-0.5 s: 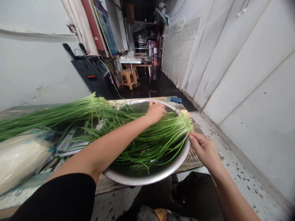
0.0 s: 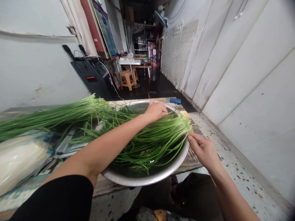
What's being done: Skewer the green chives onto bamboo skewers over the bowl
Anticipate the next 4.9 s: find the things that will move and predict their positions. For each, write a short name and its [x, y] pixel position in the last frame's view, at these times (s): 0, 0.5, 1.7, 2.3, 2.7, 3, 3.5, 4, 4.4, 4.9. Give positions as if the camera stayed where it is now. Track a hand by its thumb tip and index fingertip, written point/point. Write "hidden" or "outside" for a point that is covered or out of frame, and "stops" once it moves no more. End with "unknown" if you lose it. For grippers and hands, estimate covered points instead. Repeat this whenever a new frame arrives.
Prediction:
left hand: [167, 113]/[167, 116] [175, 113]/[176, 113] stops

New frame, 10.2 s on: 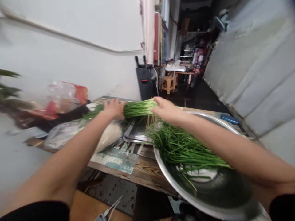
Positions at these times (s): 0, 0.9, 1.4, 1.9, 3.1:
bunch of green chives: [128, 109] [180, 117] stops
thin bamboo skewer: hidden hidden hidden [256, 166] [214, 114]
left hand: [123, 116]/[125, 104] [211, 146]/[211, 134] [206, 146]/[202, 136] [206, 147]/[203, 137] [195, 161]/[196, 132]
right hand: [157, 108]/[154, 98] [255, 165]/[254, 168] [253, 165]/[253, 165] [267, 164]/[259, 158] [225, 126]/[220, 126]

